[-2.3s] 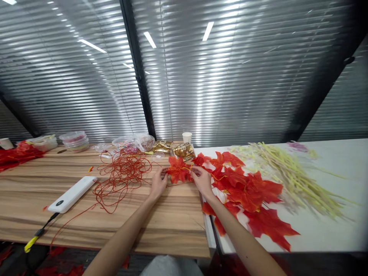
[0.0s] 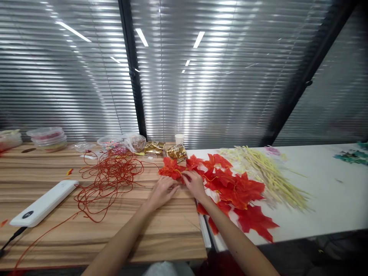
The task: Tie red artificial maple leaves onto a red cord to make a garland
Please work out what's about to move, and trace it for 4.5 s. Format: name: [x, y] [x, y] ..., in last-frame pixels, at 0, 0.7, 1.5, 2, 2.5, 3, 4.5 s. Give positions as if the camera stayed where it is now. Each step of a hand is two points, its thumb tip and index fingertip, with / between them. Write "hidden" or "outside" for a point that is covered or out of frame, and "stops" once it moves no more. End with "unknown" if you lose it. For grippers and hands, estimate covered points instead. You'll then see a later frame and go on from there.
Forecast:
red maple leaf sprig: [172, 169] [174, 170] [176, 173] [181, 172] [176, 165] [175, 168] [214, 164]
left hand: [178, 187]/[179, 187] [177, 186]/[179, 186] [177, 184]/[174, 187] [177, 185]/[175, 185] [177, 185]/[176, 186] [175, 184]/[177, 185] [166, 175]/[165, 175]
right hand: [185, 176]/[180, 174] [185, 177]/[180, 174] [186, 175]/[181, 173] [191, 172]/[188, 166] [191, 172]/[187, 169] [190, 173]/[185, 170] [221, 163]/[219, 161]

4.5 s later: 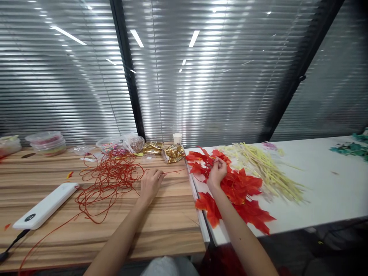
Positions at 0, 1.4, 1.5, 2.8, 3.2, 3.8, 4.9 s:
red maple leaf sprig: [212, 161] [242, 153] [243, 154] [202, 151] [199, 153] [187, 158] [182, 168]
left hand: [165, 174]/[164, 174] [129, 166]/[125, 165] [128, 166]/[124, 164] [154, 171]/[152, 161] [149, 172]/[147, 165] [148, 173]/[144, 163] [160, 170]/[161, 169]
right hand: [218, 160]/[216, 158] [239, 164]/[245, 167] [240, 164]/[245, 168] [215, 158]/[212, 155] [205, 162]/[206, 155] [188, 171]/[183, 167] [174, 185]/[169, 184]

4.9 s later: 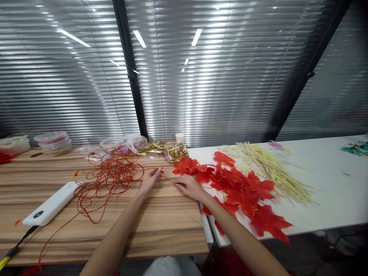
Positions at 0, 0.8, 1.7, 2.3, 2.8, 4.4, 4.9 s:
left hand: [163, 169]/[163, 168] [174, 180]/[173, 188] [177, 184]/[174, 189] [171, 179]/[169, 184] [173, 182]/[174, 183] unknown
right hand: [177, 185]/[172, 184] [176, 181]/[172, 180] [176, 180]/[175, 180] [178, 180]/[175, 182] [181, 176]/[177, 177] [178, 181]/[175, 183] [177, 181]/[174, 182]

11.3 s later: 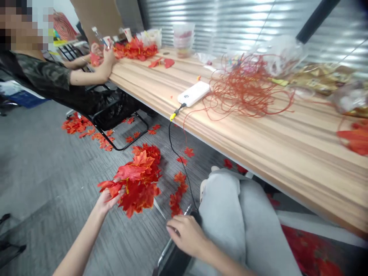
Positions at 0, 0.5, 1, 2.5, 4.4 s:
bunch of red maple leaves: [131, 181] [132, 198] [114, 223] [162, 209] [169, 205]
left hand: [118, 188]/[115, 183] [105, 207]/[90, 214] [76, 209]/[61, 216] [161, 230]/[162, 211] [169, 210]/[166, 210]
right hand: [171, 228]/[169, 230] [121, 229]/[125, 215] [126, 267]/[128, 254] [168, 223]/[167, 220] [171, 221]/[169, 219]

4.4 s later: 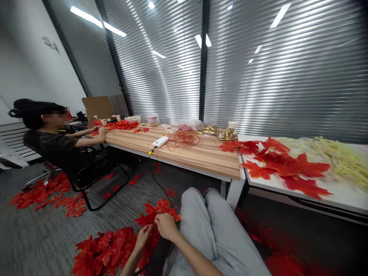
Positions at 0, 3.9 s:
bunch of red maple leaves: [155, 215] [138, 209]
left hand: [156, 224]/[154, 228] [134, 208]/[134, 206]

